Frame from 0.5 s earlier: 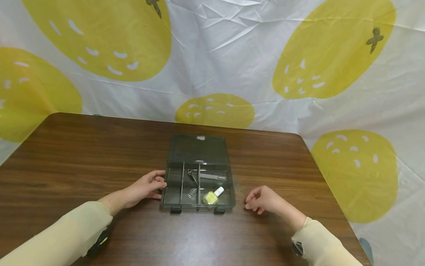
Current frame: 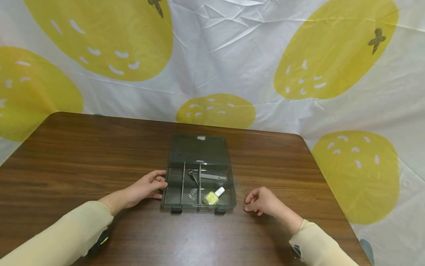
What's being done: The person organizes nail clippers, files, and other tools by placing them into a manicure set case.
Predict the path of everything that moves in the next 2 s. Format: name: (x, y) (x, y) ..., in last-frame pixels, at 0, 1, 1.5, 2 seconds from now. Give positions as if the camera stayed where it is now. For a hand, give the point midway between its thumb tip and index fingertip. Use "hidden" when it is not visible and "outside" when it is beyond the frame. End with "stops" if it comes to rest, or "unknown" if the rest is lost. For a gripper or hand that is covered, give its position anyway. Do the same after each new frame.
small clear plastic piece: (241, 199) (239, 189) (224, 186) hidden
right hand: (246, 203) (246, 193) (230, 189) unknown

